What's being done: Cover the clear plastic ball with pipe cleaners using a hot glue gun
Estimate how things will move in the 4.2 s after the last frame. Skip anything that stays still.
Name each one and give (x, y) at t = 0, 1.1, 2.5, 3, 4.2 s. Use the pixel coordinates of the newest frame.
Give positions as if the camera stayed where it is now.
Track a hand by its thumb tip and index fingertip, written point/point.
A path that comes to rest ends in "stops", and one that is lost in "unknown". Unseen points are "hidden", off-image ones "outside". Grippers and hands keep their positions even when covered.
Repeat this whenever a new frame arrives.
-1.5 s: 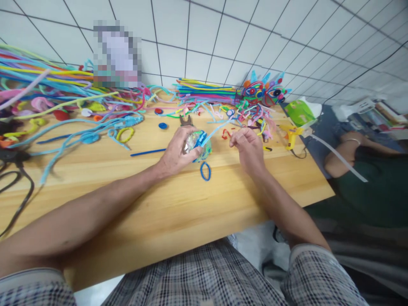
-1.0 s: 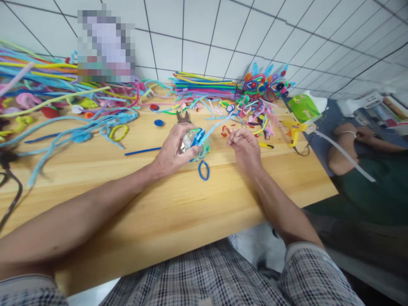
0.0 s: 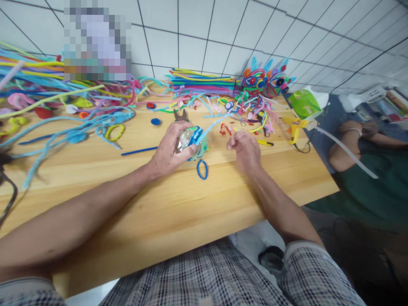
left hand: (196, 147)/(193, 128) (196, 146)/(196, 127) (198, 151)/(197, 127) (197, 149)/(195, 125) (207, 157)/(195, 122)
right hand: (237, 130)/(237, 143) (202, 151)/(197, 138) (202, 155)/(193, 145) (200, 157)/(195, 139) (201, 160)/(217, 124)

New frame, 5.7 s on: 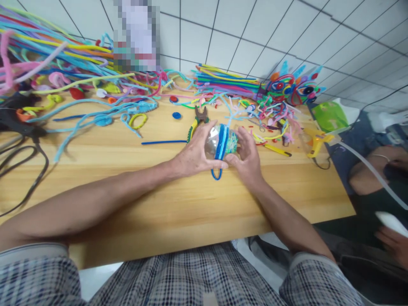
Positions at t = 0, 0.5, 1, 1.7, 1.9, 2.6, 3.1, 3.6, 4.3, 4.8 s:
clear plastic ball with blue bands: (221, 143) (220, 143) (217, 144) (213, 149) (213, 149) (213, 151) (214, 151) (217, 150) (221, 154) (221, 151)
light blue pipe cleaner: (230, 124) (230, 126) (232, 126) (226, 125) (225, 126) (227, 126) (228, 126) (235, 133) (244, 139) (253, 130)
left hand: (227, 170)/(219, 121) (224, 164)/(221, 126) (218, 144)/(218, 127) (220, 138)/(212, 133) (218, 137)/(212, 132) (218, 138)/(212, 134) (218, 138)/(212, 134) (221, 150)/(217, 138) (220, 157)/(227, 142) (223, 165)/(227, 133)
right hand: (223, 158)/(236, 126) (222, 157)/(235, 129) (213, 164)/(230, 131) (212, 167)/(223, 140) (213, 168)/(216, 145) (212, 169)/(211, 150) (213, 173)/(218, 144) (232, 153)/(227, 140) (227, 147)/(228, 142) (227, 151)/(231, 142)

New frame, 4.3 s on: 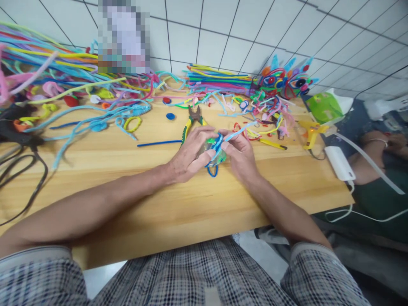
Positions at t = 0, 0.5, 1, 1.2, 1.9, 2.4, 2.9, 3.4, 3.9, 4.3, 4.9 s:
light blue pipe cleaner: (236, 134) (244, 125) (245, 123) (246, 123) (246, 127) (248, 128) (252, 130) (247, 127) (249, 128) stops
left hand: (213, 154)/(220, 139) (217, 161)/(219, 130) (219, 162)/(221, 133) (218, 162)/(222, 133) (219, 162)/(219, 134) (221, 159)/(222, 134) (222, 163)/(223, 132) (219, 160)/(223, 135) (217, 160)/(221, 133) (220, 175)/(222, 133) (216, 168)/(222, 134)

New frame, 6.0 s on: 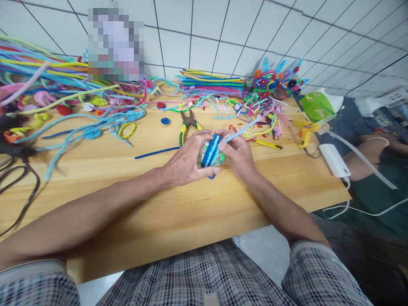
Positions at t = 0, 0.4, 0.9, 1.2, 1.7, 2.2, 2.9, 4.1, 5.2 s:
light blue pipe cleaner: (241, 132) (242, 130) (240, 131) (239, 129) (238, 129) (238, 132) (235, 131) (232, 137) (231, 139)
left hand: (217, 173)/(216, 139) (215, 165)/(218, 138) (215, 166)/(219, 139) (214, 167)/(219, 139) (217, 165)/(218, 135) (216, 166)/(218, 137) stops

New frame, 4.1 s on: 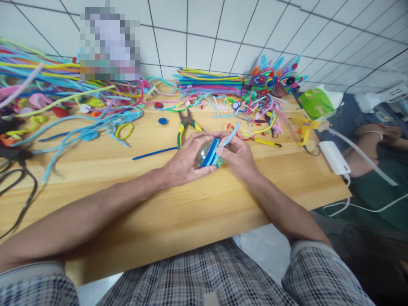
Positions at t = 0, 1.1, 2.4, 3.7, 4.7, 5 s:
light blue pipe cleaner: (229, 137) (229, 139) (223, 143) (217, 150) (214, 152) (212, 152)
left hand: (214, 169)/(216, 139) (215, 168)/(214, 137) (217, 164)/(215, 136) (217, 164)/(216, 134) (214, 163)/(214, 140) (214, 159)/(211, 141)

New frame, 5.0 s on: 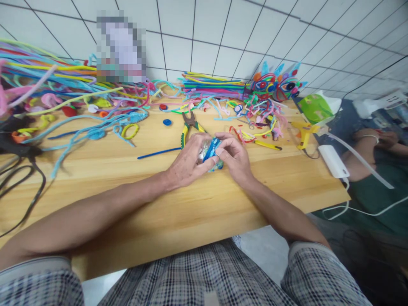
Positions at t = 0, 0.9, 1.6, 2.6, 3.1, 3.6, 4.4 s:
clear plastic ball with blue bands: (211, 152) (211, 152) (210, 149) (210, 151) (201, 139) stops
light blue pipe cleaner: (215, 152) (216, 153) (215, 148) (214, 150) (201, 147) stops
left hand: (217, 159)/(214, 142) (216, 161)/(215, 141) (216, 162)/(211, 135) (216, 165)/(211, 137) (193, 122)/(211, 129) (192, 124)/(208, 131) (197, 125)/(212, 132)
right hand: (215, 150)/(218, 151) (217, 150)/(220, 139) (214, 156)/(221, 139) (213, 158)/(216, 145) (232, 146)/(225, 131) (214, 161)/(217, 138) (211, 164)/(216, 145)

